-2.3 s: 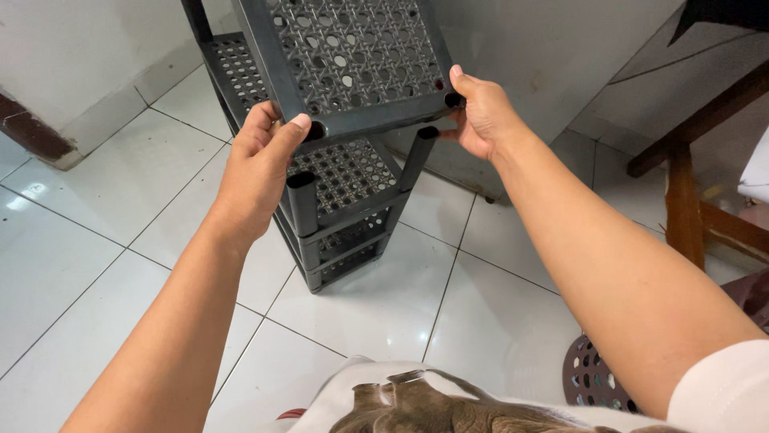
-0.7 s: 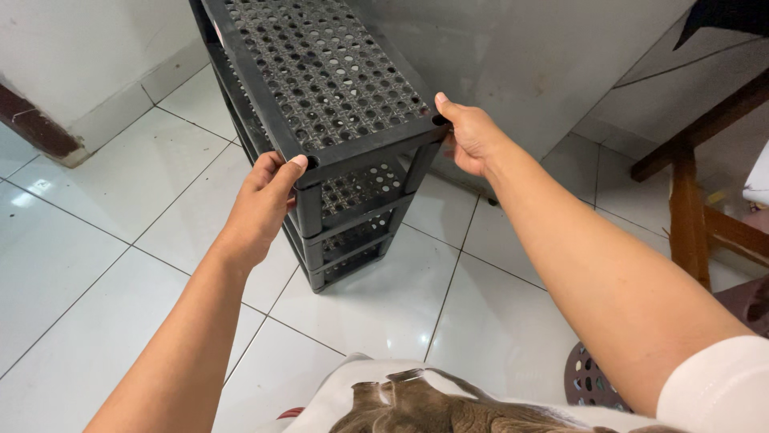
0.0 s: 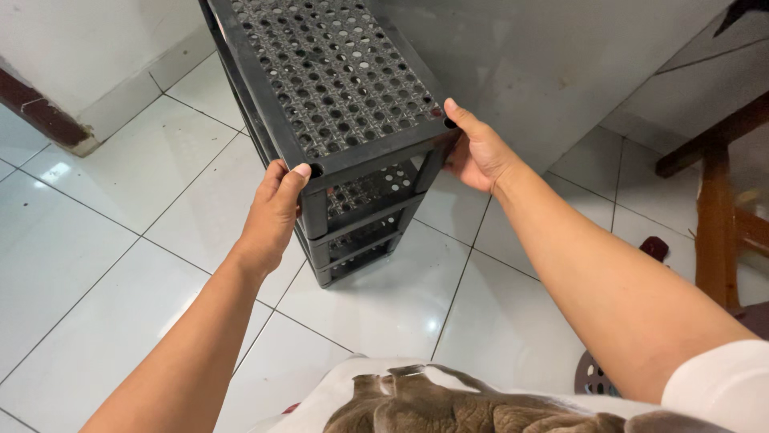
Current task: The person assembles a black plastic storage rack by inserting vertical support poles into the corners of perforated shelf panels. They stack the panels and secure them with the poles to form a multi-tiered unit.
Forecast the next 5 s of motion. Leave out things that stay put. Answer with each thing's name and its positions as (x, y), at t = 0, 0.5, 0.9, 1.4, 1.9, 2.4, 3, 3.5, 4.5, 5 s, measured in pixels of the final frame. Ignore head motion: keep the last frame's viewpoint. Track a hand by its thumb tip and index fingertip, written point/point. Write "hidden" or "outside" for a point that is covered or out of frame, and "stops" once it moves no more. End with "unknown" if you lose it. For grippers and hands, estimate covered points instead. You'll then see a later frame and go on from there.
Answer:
black perforated shelf panel: (322, 72) (318, 58) (360, 32) (364, 31) (407, 78) (429, 88) (432, 93) (435, 72) (457, 92) (437, 85)
black plastic tiered rack: (330, 178) (335, 159) (355, 124) (355, 124) (402, 177) (407, 186) (409, 188) (406, 179) (435, 185) (407, 174)
left hand: (303, 167)/(310, 172) (306, 157)/(330, 174) (457, 223)/(437, 156) (400, 196)/(389, 165) (276, 142)/(215, 112) (263, 126)/(248, 117) (266, 137)/(250, 131) (265, 129)/(266, 152) (289, 152)/(292, 163) (337, 159)/(328, 163)
right hand: (450, 98)/(425, 115) (467, 104)/(458, 129) (446, 154)/(465, 144) (448, 172)/(462, 163) (570, 168)/(595, 165) (389, 166)/(393, 158) (392, 151)/(374, 143) (423, 108)/(402, 129) (381, 138)/(356, 160) (343, 121)/(338, 136)

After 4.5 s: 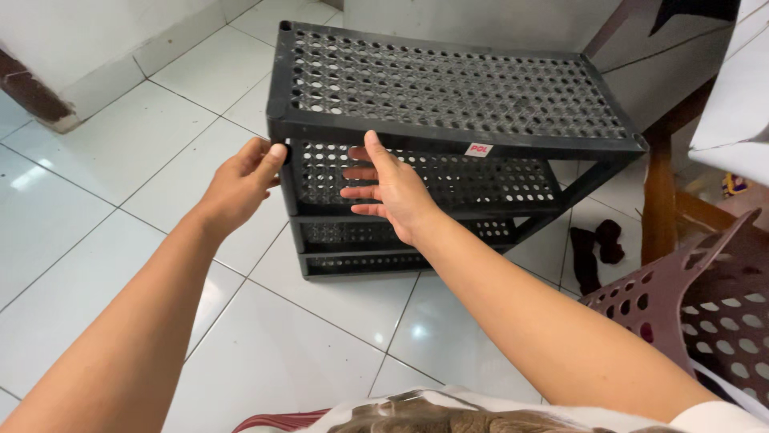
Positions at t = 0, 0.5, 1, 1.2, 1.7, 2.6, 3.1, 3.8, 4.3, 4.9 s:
black perforated shelf panel: (451, 94) (431, 86) (420, 93) (425, 93) (434, 93) (431, 112) (420, 105) (426, 91) (436, 133) (437, 132)
black plastic tiered rack: (427, 186) (403, 175) (393, 180) (396, 180) (406, 178) (399, 203) (388, 197) (388, 199) (375, 210) (378, 211)
left hand: (281, 147)/(284, 158) (330, 155)/(321, 159) (297, 121)/(332, 149) (318, 122)/(339, 145) (322, 134)/(336, 150) (284, 137)/(300, 146) (286, 102)/(277, 78) (322, 145)/(308, 136) (321, 144)/(338, 133) (309, 125)/(338, 147)
right hand: (374, 137)/(349, 157) (336, 118)/(331, 132) (339, 128)/(332, 137) (342, 136)/(335, 143) (337, 144)/(333, 149) (381, 174)/(400, 216) (405, 166)/(420, 196) (484, 110)/(536, 91) (332, 175)/(325, 101) (310, 131)/(305, 110)

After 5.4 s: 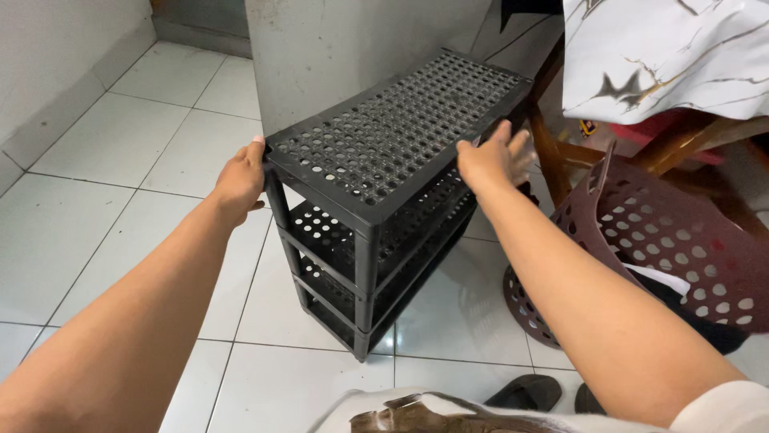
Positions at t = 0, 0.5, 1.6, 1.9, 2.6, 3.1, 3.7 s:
black perforated shelf panel: (408, 126) (431, 126) (347, 137) (352, 137) (352, 137) (371, 131) (391, 111)
black plastic tiered rack: (390, 223) (409, 216) (352, 210) (360, 208) (360, 208) (374, 210) (385, 188)
left hand: (259, 136)/(273, 151) (319, 150)/(318, 165) (458, 173)/(441, 145) (472, 140)/(455, 113) (414, 128)/(402, 115) (214, 141)/(197, 159) (233, 136)/(228, 152)
right hand: (465, 146)/(510, 124) (460, 145)/(440, 171) (506, 144)/(514, 133) (472, 119)/(476, 96) (497, 122)/(499, 118) (534, 163)/(514, 169) (544, 160)/(529, 174)

